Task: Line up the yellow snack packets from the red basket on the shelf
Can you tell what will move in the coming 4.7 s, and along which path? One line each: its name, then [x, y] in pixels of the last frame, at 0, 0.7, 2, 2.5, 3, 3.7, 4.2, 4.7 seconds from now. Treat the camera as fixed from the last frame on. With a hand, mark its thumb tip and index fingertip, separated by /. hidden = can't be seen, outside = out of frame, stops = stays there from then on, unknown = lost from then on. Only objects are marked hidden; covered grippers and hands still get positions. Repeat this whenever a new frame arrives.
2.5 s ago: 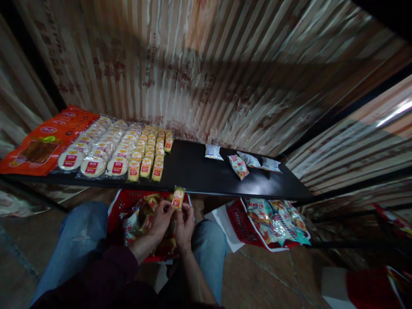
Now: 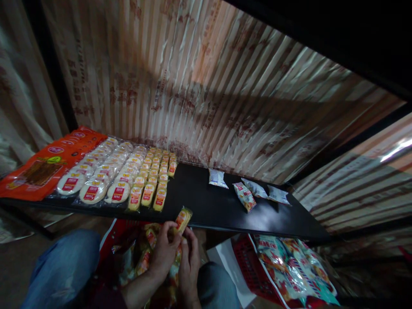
yellow snack packet with red label: [182, 221] [184, 202] [175, 176] [172, 174] stops
left hand: [181, 232]/[178, 229] [178, 220]/[180, 209] unknown
right hand: [186, 241]/[185, 230] [184, 212]/[186, 207] [180, 184]/[179, 179] [179, 180]/[175, 179] [178, 183]/[178, 176] [179, 167]/[177, 165] [180, 167]/[178, 165] [184, 168]/[180, 166]

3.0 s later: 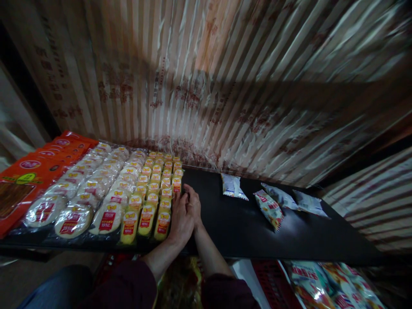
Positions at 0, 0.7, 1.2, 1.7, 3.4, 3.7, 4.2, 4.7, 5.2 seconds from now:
yellow snack packet with red label: hidden hidden hidden hidden hidden [152, 261] [152, 276] [167, 298] [169, 297]
right hand: [184, 197]/[183, 187] [184, 177]/[181, 173] [185, 176]/[183, 173] [191, 178]/[185, 174] [159, 276]/[153, 264] [157, 274]/[153, 257] [161, 290]/[159, 270] [181, 305]/[174, 290] [187, 300]/[180, 282]

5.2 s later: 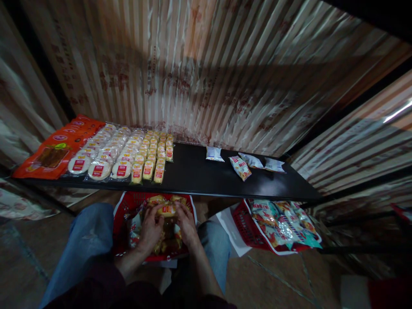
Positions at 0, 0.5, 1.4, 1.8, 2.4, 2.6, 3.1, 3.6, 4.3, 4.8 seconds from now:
yellow snack packet with red label: [167, 209] [172, 207] [174, 206] [173, 206] [173, 203] [173, 203] [169, 205] [168, 204] [170, 199] [173, 192]
left hand: [160, 217]/[163, 206] [167, 216]/[164, 209] [169, 215]/[168, 212] [168, 215]/[167, 213] [172, 211]/[169, 207] [171, 213]/[169, 209] [165, 212]/[168, 209] unknown

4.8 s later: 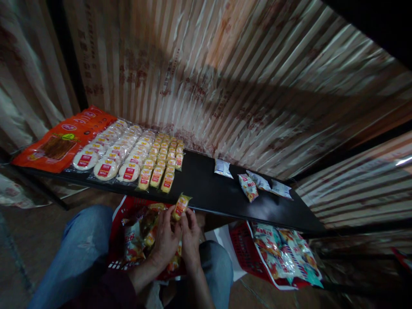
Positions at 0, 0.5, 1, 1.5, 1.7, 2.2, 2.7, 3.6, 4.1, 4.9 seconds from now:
yellow snack packet with red label: [181, 206] [185, 195] [185, 186] [185, 176] [184, 173] [182, 169] stops
left hand: [176, 222]/[175, 208] [178, 212]/[181, 201] [180, 200]/[181, 190] [184, 190]/[183, 182] [184, 187]/[184, 179] [184, 183]/[183, 176] [184, 183]/[183, 175] [184, 182]/[184, 178] stops
right hand: [184, 213]/[182, 208] [187, 202]/[188, 196] [185, 191]/[186, 186] [184, 180]/[185, 177] [185, 178]/[185, 173] [183, 174]/[183, 169] [183, 173]/[182, 169] [187, 164]/[182, 162] stops

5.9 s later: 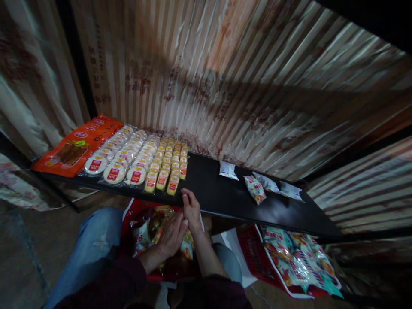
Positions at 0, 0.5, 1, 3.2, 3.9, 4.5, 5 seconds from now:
left hand: [185, 221]/[190, 214] [157, 256]/[164, 234] [161, 254]/[167, 237] [164, 230]/[162, 230] [169, 236]/[165, 229] [169, 235]/[165, 228] [171, 234]/[166, 225]
right hand: [185, 195]/[182, 191] [170, 235]/[165, 230] [180, 240]/[183, 229] [177, 244]/[179, 235] [178, 244]/[178, 237] [178, 244]/[176, 239] [176, 245]/[174, 238]

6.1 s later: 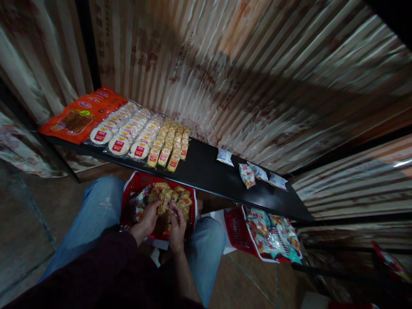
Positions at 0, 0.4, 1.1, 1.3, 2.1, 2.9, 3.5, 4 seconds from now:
yellow snack packet with red label: [165, 204] [164, 205] [163, 203] [167, 203] [184, 194] [192, 167] [190, 159] [188, 157]
right hand: [172, 211]/[171, 205] [171, 210]/[170, 204] [170, 208]/[168, 202] [171, 209]/[171, 202] [184, 201]/[183, 196] [193, 173]/[192, 169] [191, 166]/[192, 161] [189, 166]/[189, 160]

